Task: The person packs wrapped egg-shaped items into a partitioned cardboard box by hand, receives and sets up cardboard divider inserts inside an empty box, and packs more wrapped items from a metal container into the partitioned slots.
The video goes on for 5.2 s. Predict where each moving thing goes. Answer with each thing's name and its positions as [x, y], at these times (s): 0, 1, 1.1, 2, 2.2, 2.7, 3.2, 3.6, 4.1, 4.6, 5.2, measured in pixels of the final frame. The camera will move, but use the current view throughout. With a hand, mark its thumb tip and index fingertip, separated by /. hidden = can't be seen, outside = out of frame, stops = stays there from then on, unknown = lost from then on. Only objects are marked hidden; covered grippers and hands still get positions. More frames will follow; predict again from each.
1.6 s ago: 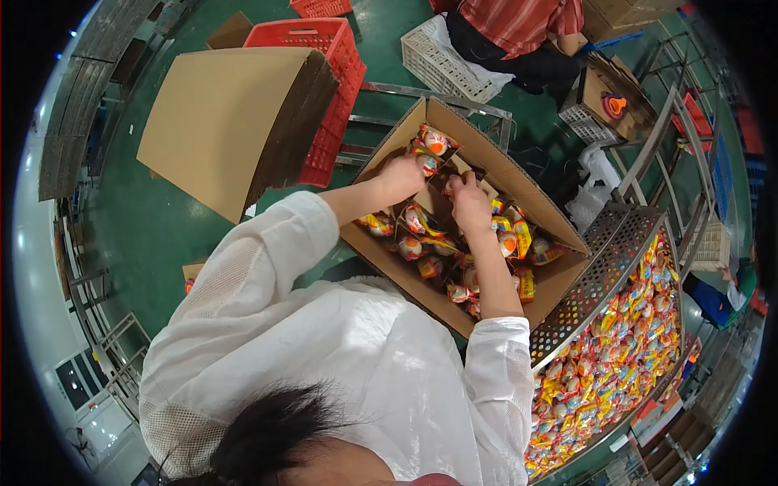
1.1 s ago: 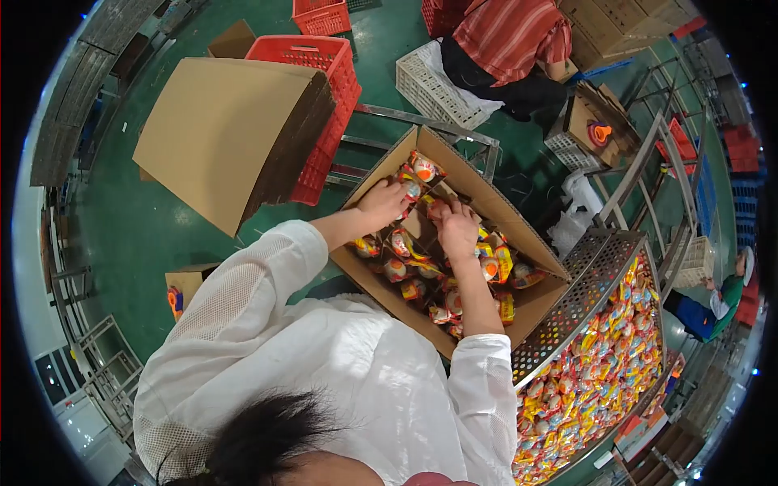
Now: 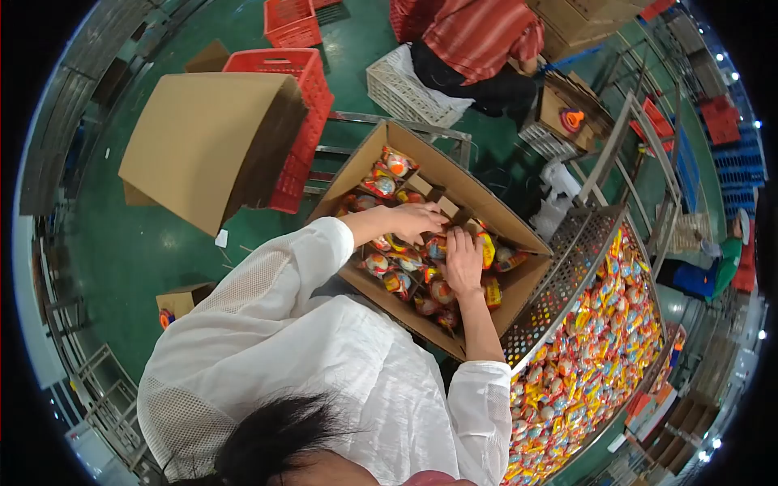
orange wrapped egg: [440, 247] [413, 224] [410, 221] [414, 204] stops
blue wrapped egg: hidden hidden hidden hidden hidden [382, 263] [384, 283] [391, 286] [450, 237] [443, 230] [441, 229]
blue wrapped egg: [345, 244] [345, 244] [345, 244] [345, 244] [345, 244] [348, 236] [352, 228] [356, 223] stops
left hand: [421, 244]/[436, 233] [353, 238]/[358, 220] [357, 235]/[360, 217] [354, 221]/[357, 218] [353, 221]/[355, 218] [357, 227]/[356, 224] [351, 225]/[354, 213] [333, 249]/[331, 239] [328, 233]/[331, 225] [335, 244]/[334, 242] [371, 249]/[384, 203]
right hand: [440, 256]/[452, 228] [411, 242]/[418, 211] [407, 236]/[418, 205] [397, 238]/[400, 221] [361, 244]/[358, 233] [396, 258]/[393, 255] [381, 300]/[387, 272] [382, 301]/[395, 274] [444, 249]/[455, 234] [441, 236]/[445, 227] [447, 243]/[448, 241]

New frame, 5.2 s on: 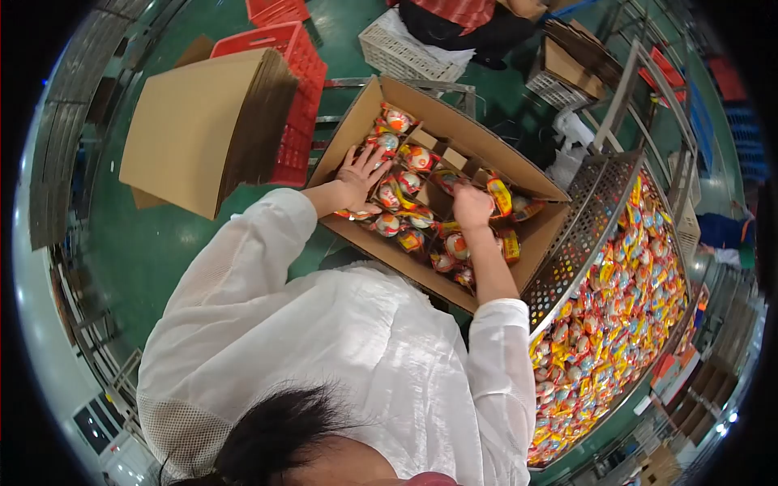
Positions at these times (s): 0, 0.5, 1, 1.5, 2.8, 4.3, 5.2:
orange wrapped egg: [484, 207] [484, 207] [490, 201] [434, 141] [440, 144] stops
orange wrapped egg: hidden hidden hidden [536, 355] [474, 320] [494, 174] [492, 178]
blue wrapped egg: hidden hidden hidden hidden [456, 352] [470, 162] [469, 162]
left hand: [378, 209]/[386, 161] [440, 207]/[447, 167] [491, 225]/[491, 191] [434, 149]/[434, 133] [466, 339]/[487, 312] [453, 189]/[466, 179] [517, 228]/[519, 197]
right hand: [458, 196]/[459, 194] [568, 291]/[577, 285] [525, 347]/[549, 345] [524, 358]/[550, 348] [479, 321]/[473, 317] [491, 184]/[489, 178] [549, 310]/[568, 308]

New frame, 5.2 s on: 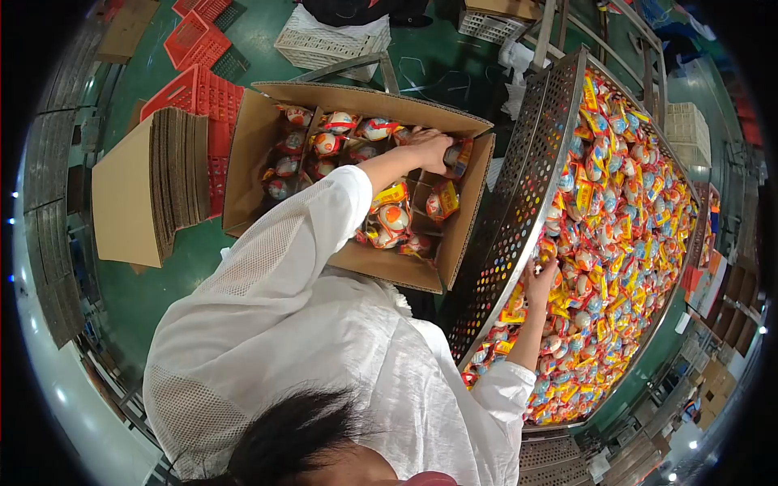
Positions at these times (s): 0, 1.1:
left hand: [452, 178]/[448, 144] [436, 162]/[444, 152]

